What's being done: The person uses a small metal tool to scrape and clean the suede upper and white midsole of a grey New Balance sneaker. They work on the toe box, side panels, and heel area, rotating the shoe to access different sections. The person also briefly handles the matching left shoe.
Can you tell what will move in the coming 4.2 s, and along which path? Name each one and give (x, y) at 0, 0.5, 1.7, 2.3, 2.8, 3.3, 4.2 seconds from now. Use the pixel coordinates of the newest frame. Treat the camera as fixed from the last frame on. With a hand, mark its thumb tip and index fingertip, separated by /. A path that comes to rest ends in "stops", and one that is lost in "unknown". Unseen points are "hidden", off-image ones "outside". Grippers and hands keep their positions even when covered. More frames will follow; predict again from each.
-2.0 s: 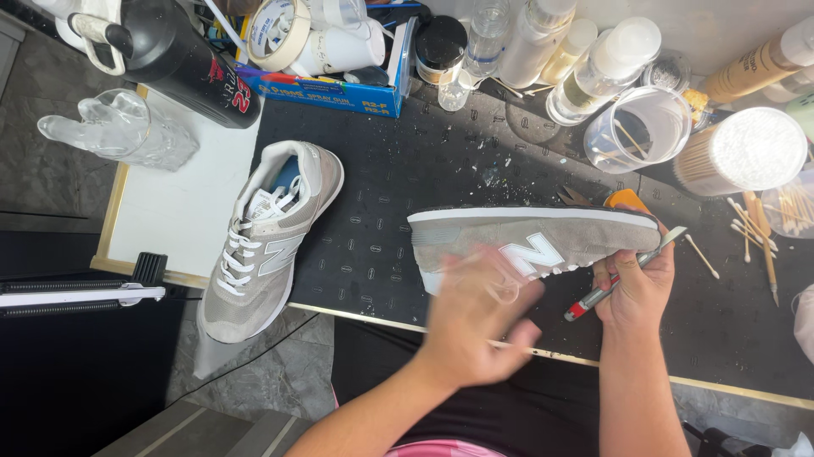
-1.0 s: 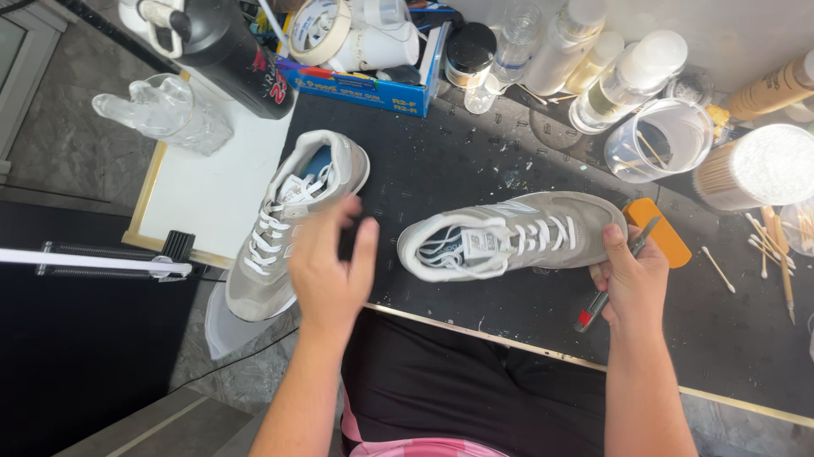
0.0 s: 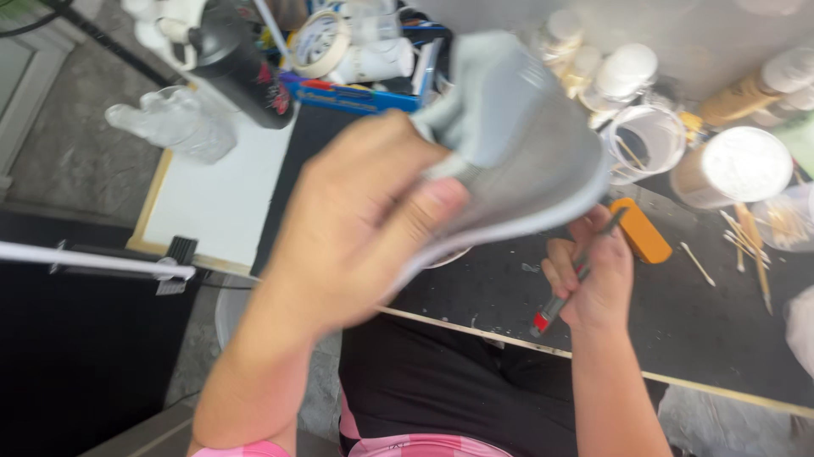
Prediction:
grey New Balance sneaker: (445, 258) (360, 241) (351, 184) (344, 215) stops
grey New Balance sneaker: (477, 171) (567, 245) (591, 243) (589, 257) (604, 273) (540, 290) (506, 267)
metal utility knife with red end: (576, 273) (603, 302) (601, 295) (598, 300) (595, 317) (636, 316) (595, 316)
left hand: (455, 191)/(442, 181) (471, 229)/(462, 190) (305, 181)/(294, 179) (284, 207)/(260, 195) (525, 309)/(499, 250) (485, 207)/(490, 173) (510, 315)/(511, 219)
right hand: (605, 224)/(575, 202) (636, 248)/(635, 237) (681, 277)/(644, 224) (681, 268)/(631, 242) (746, 303)/(678, 231) (618, 332)/(586, 296) (560, 299)/(574, 286)

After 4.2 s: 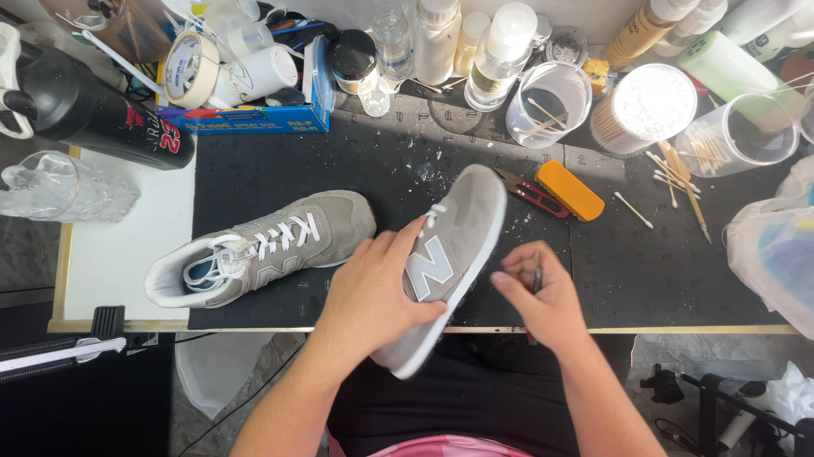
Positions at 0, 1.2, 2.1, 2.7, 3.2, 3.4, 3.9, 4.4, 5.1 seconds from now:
grey New Balance sneaker: (435, 264) (421, 240) (424, 235) stops
metal utility knife with red end: (535, 289) (523, 257) (530, 264) (532, 260) (533, 265) (534, 262) (531, 265) (521, 269) (522, 265)
left hand: (439, 318)/(420, 219) (437, 279)/(443, 197) (445, 271)/(455, 192) stops
right hand: (499, 281)/(510, 264) (507, 261)/(509, 237) (508, 256)/(510, 242) (512, 252)/(514, 240) (511, 255)/(513, 243) (512, 253)/(515, 239) (510, 256)/(513, 243) (501, 260)/(503, 247) (498, 255)/(502, 242)

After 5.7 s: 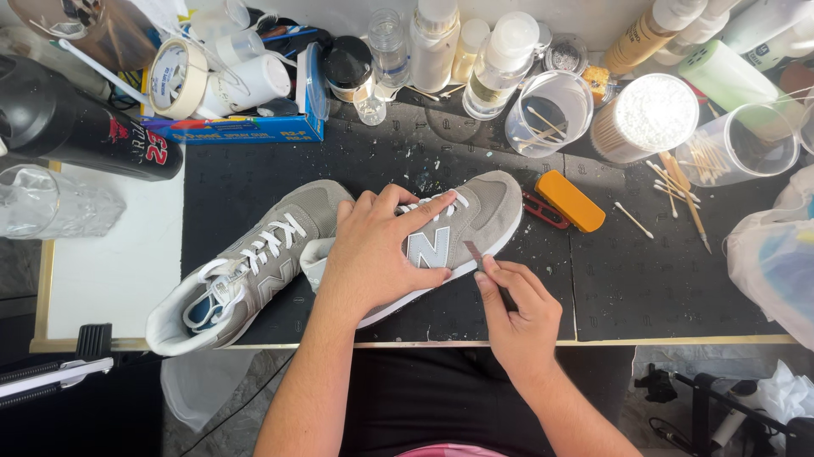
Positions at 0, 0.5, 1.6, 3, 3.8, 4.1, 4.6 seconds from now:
metal utility knife with red end: (497, 287) (498, 286) (499, 278) (480, 289) (488, 289) (484, 290) (494, 290)
left hand: (446, 282)/(456, 198) (445, 282)/(455, 198) (443, 282)/(451, 200) (442, 282)/(449, 198) (465, 278)/(433, 203) stops
right hand: (485, 271)/(492, 264) (486, 272)/(491, 265) (484, 271)/(489, 254) (467, 285)/(471, 272) (476, 279)/(476, 271) (473, 282)/(473, 274) (478, 275)/(478, 270)

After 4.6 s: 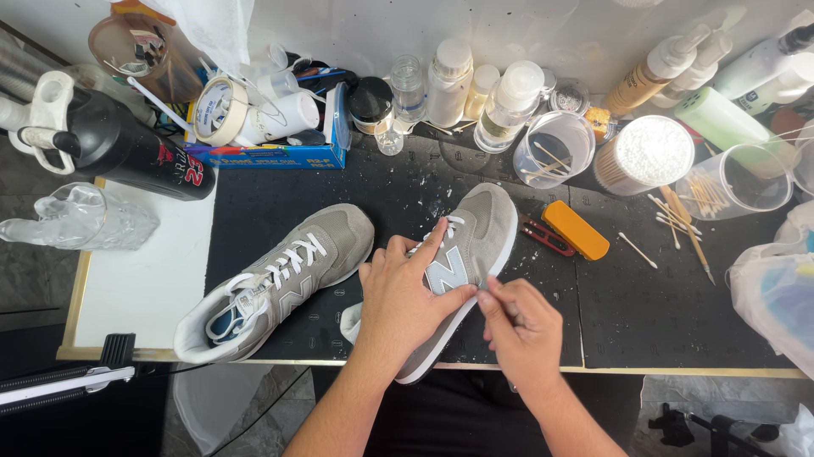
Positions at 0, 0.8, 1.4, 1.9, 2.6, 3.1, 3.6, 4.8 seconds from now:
grey New Balance sneaker: (443, 274) (440, 272) (416, 272) stops
metal utility knife with red end: (501, 308) (499, 304) (535, 281) (545, 275) (548, 285) (541, 292) (544, 291) (537, 297)
left hand: (474, 296)/(444, 223) (473, 298)/(442, 223) (461, 294)/(462, 232) (480, 273)/(492, 243) (504, 274)/(494, 229) stops
right hand: (485, 294)/(486, 289) (480, 299)/(481, 291) (524, 284)/(523, 264) (533, 275)/(534, 258) (528, 275)/(532, 260) (525, 276)/(530, 267) (527, 277)/(529, 268) (520, 278)/(522, 269)

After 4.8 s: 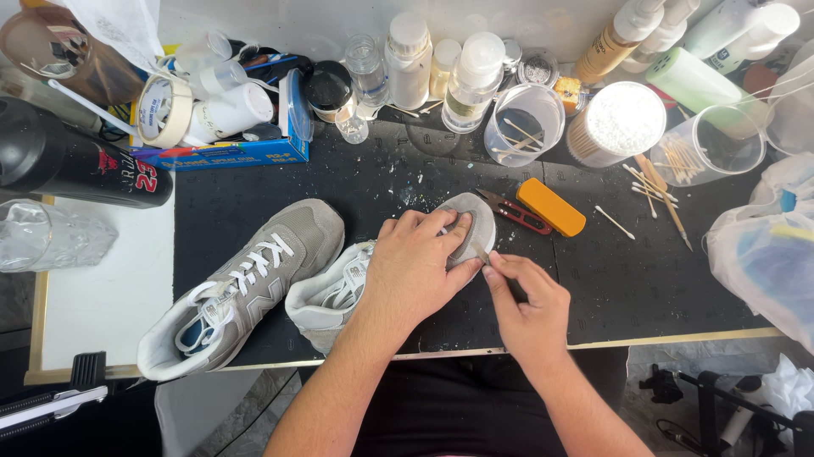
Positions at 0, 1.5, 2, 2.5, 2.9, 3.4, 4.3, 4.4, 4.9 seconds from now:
metal utility knife with red end: (511, 284) (537, 274) (533, 284) (529, 287) (522, 294) (525, 283) (513, 296) (523, 285) (526, 277)
left hand: (475, 264)/(463, 219) (467, 301)/(488, 231) (466, 300)/(485, 228) (463, 299)/(482, 227) (465, 297)/(482, 227) (466, 297)/(480, 226) (465, 292)/(480, 222) (466, 293)/(479, 223) (474, 286)/(472, 221)
right hand: (493, 266)/(495, 257) (513, 266)/(517, 252) (508, 271)/(512, 261) (503, 274)/(507, 266) (501, 273)/(505, 264) (502, 270)/(506, 263) (494, 274)/(499, 268) (499, 271)/(504, 264) (503, 260)/(508, 251)

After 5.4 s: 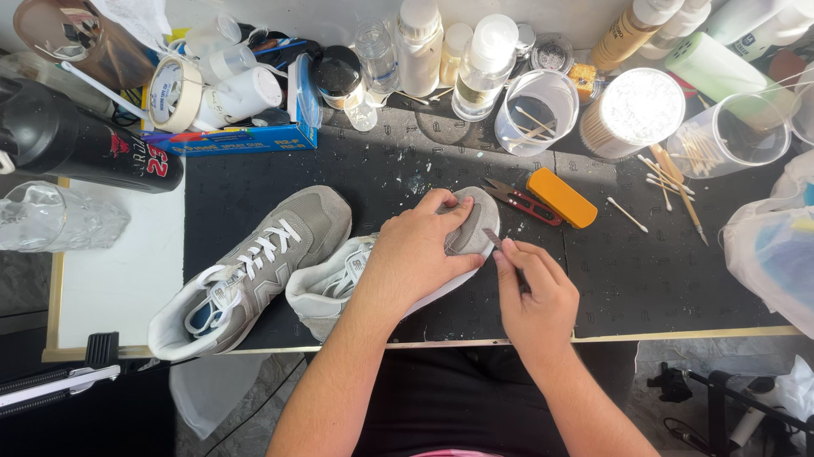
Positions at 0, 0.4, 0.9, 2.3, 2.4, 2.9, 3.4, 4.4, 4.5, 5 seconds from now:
grey New Balance sneaker: (394, 265) (395, 265) (393, 260) (395, 262) (395, 262) (394, 263) (400, 271) (437, 233) (441, 232) (425, 237)
metal utility knife with red end: (518, 273) (516, 276) (516, 271) (511, 284) (506, 288) (486, 303) (534, 280) (553, 298) (548, 300) (476, 307)
left hand: (480, 266)/(468, 205) (480, 266)/(469, 204) (469, 230)/(462, 197) (461, 220)/(465, 203) (460, 219)/(464, 202) (457, 217)/(461, 202) (460, 231)/(466, 214) (401, 257)/(389, 197) (403, 250)/(354, 192) (397, 216)/(371, 172)
right hand: (499, 256)/(504, 249) (497, 257)/(504, 248) (493, 256)/(499, 249) (490, 271)/(490, 262) (490, 269)/(490, 262) (472, 283)/(473, 274) (513, 266)/(520, 251) (513, 311)/(519, 291) (510, 315)/(516, 282) (440, 331)/(452, 266)

